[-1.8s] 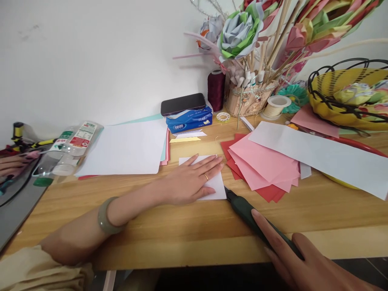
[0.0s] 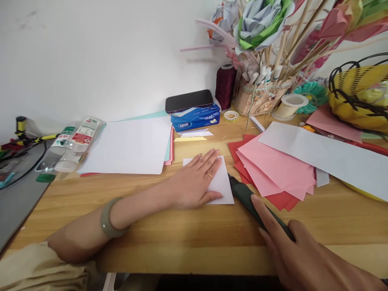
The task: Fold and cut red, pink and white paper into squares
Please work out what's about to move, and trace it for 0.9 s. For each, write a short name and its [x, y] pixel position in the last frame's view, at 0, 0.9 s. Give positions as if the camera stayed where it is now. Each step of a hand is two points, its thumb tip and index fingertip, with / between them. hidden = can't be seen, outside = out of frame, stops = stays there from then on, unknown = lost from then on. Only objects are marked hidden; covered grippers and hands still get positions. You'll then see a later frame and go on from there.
dark green utility knife: [250, 201] [242, 185]
right hand: [270, 230]/[256, 200] [275, 223]/[246, 182]

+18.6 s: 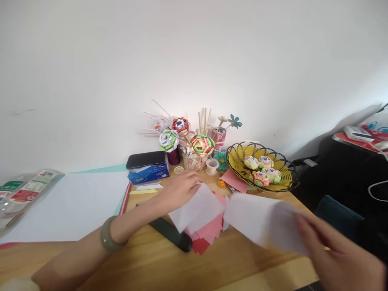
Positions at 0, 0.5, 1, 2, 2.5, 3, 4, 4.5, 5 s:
small white paper square: [187, 209] [178, 187] stops
long white paper strip: [267, 222] [269, 194] [270, 173] [248, 181] [241, 176] stops
yellow basket with paper flowers: [262, 168] [260, 167] [306, 138] [276, 159] [262, 164] [232, 166] stops
large white paper sheet: [70, 206] [70, 206] [70, 206] [70, 206] [70, 206] [72, 203] outside [80, 258] [82, 276]
left hand: [199, 184]/[203, 184] [243, 178]/[248, 180] [269, 149]/[265, 149] [251, 164]/[253, 165] [235, 181]/[243, 174] [80, 245]/[100, 205] outside outside [106, 266]/[89, 280]

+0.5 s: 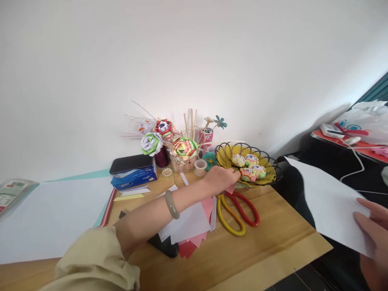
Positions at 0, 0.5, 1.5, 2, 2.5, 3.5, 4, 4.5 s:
long white paper strip: [253, 192] [254, 171] [235, 180] [228, 175] stops
yellow basket with paper flowers: [247, 165] [285, 137] [260, 157] [246, 163] [216, 167] stops
large white paper sheet: [52, 218] [52, 218] [52, 218] [52, 218] [45, 216] outside [56, 276] outside
left hand: [229, 178]/[234, 179] [250, 149]/[247, 149] [236, 164]/[238, 164] [221, 181]/[229, 173] [55, 262]/[79, 215] outside outside [84, 283]/outside

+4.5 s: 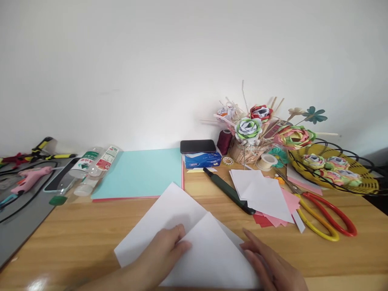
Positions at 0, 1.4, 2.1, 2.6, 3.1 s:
large white paper sheet: [185, 242] [184, 224] [187, 221] [195, 223] [201, 223]
left hand: [187, 238]/[176, 245] [190, 205]/[193, 206] [189, 203]/[184, 220] [187, 213]/[187, 219] [177, 214]/[189, 203]
right hand: [252, 256]/[245, 232] [224, 215]/[210, 211] [229, 232]/[209, 217] unknown

